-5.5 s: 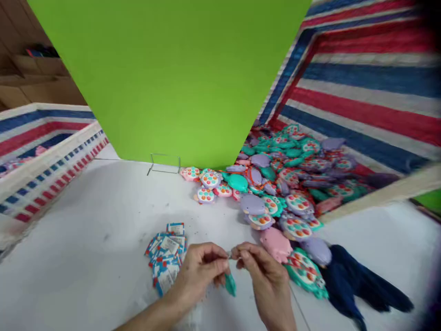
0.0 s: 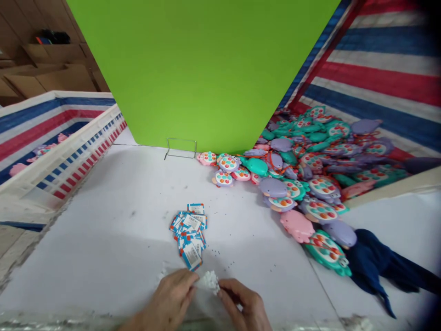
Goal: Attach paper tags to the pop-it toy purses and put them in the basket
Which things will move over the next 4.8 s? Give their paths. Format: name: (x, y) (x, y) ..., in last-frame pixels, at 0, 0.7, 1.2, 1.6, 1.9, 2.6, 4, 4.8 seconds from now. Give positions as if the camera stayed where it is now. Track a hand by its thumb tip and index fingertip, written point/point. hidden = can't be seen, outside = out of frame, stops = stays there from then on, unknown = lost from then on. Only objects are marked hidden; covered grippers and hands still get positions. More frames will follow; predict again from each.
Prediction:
blue and white paper tag: (192, 257) (192, 257) (192, 257) (192, 257) (192, 257) (195, 262) (203, 252) (218, 274)
bundle of clear plastic tag fasteners: (209, 282) (208, 295) stops
thin clear plastic tag fastener: hidden hidden (217, 264) (218, 261) (223, 261) (217, 264) (215, 255) (224, 272)
left hand: (193, 287)/(200, 290) (211, 298)/(209, 295) (218, 271)/(219, 291) (217, 285)/(224, 303) (210, 286)/(213, 304) (186, 267)/(198, 259) (206, 252)/(205, 255) (227, 275)/(222, 287)
right hand: (218, 290)/(214, 292) (269, 272)/(270, 275) (232, 269)/(222, 267) (217, 261)/(215, 269) (226, 257)/(224, 265) (216, 265)/(219, 278) (212, 252)/(215, 264) (232, 269)/(226, 273)

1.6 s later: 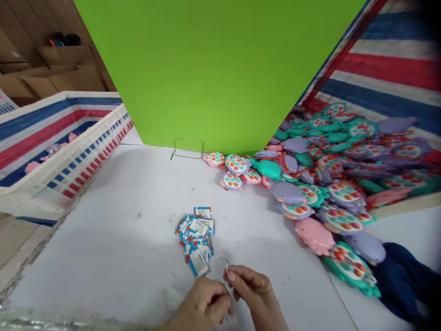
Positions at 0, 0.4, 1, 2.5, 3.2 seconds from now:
blue and white paper tag: (198, 263) (198, 263) (202, 269) (211, 261) (227, 286)
thin clear plastic tag fastener: (227, 272) (233, 274) (226, 276) (225, 268) (235, 288)
left hand: (226, 300)/(234, 321) (218, 300)/(221, 320) (192, 276)/(206, 268) (216, 266)/(214, 268) (239, 292)/(233, 305)
right hand: (226, 274)/(224, 281) (237, 271)/(235, 279) (225, 277)/(228, 290) (222, 265)/(225, 279) (244, 286)/(237, 289)

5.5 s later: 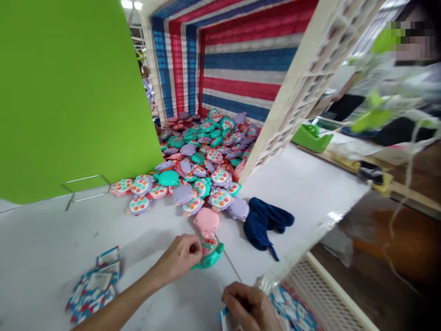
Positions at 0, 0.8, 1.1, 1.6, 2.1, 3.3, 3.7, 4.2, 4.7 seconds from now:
teal pop-it toy purse: (209, 254) (175, 281) (170, 284) (156, 292) (147, 294) (147, 288) (142, 292) hidden hidden
blue and white paper tag: hidden outside outside (154, 319) (141, 316) (139, 328) outside hidden hidden
thin clear plastic tag fastener: hidden (163, 303) (159, 304) (162, 313) (157, 305) (142, 307) (139, 317) hidden hidden
left hand: (202, 253)/(201, 262) (161, 303)/(160, 314) (157, 303)/(159, 314) (144, 292)/(141, 313) (134, 303)/(141, 314) (134, 309)/(139, 318) (134, 318)/(139, 329) unknown

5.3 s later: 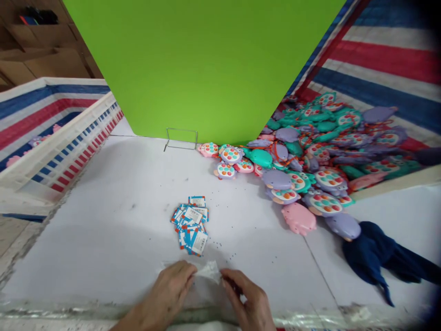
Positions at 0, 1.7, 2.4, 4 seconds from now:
blue and white paper tag: (199, 243) (199, 243) (199, 233) (208, 242)
bundle of clear plastic tag fasteners: (209, 273) (203, 262) stops
thin clear plastic tag fastener: hidden (225, 247) (202, 233) (205, 246)
left hand: (192, 277)/(197, 283) (204, 259)/(206, 260) (191, 252)/(200, 229) (197, 248)/(204, 256)
right hand: (225, 282)/(219, 275) (224, 253)/(225, 265) (207, 240)/(200, 245) (208, 249)/(214, 263)

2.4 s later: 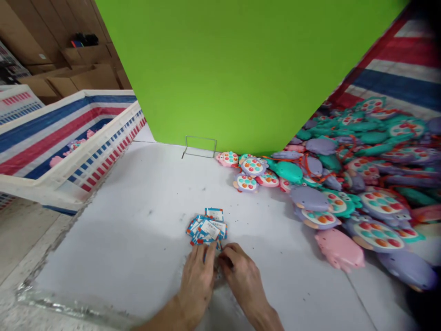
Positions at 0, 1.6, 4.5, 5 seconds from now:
blue and white paper tag: (216, 249) (228, 264) hidden hidden
thin clear plastic tag fastener: (220, 250) (225, 269) hidden hidden
left hand: (207, 270)/(217, 245) (217, 270)/(223, 279) (263, 150)/(259, 148) (266, 147)/(261, 147)
right hand: (226, 259)/(218, 264) (229, 273)/(236, 292) unknown

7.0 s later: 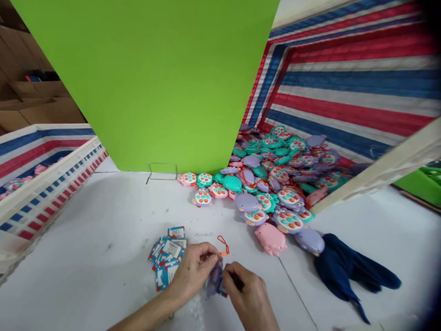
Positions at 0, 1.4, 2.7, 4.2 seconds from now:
purple pop-it toy purse: (214, 279) (208, 276) (221, 284) hidden
blue and white paper tag: (223, 287) (211, 268) hidden (13, 173)
thin clear plastic tag fastener: (222, 264) (238, 259) (229, 261) hidden
left hand: (218, 256)/(224, 264) (217, 251)/(217, 256) (225, 261)/(229, 269) (3, 191)/(46, 191)

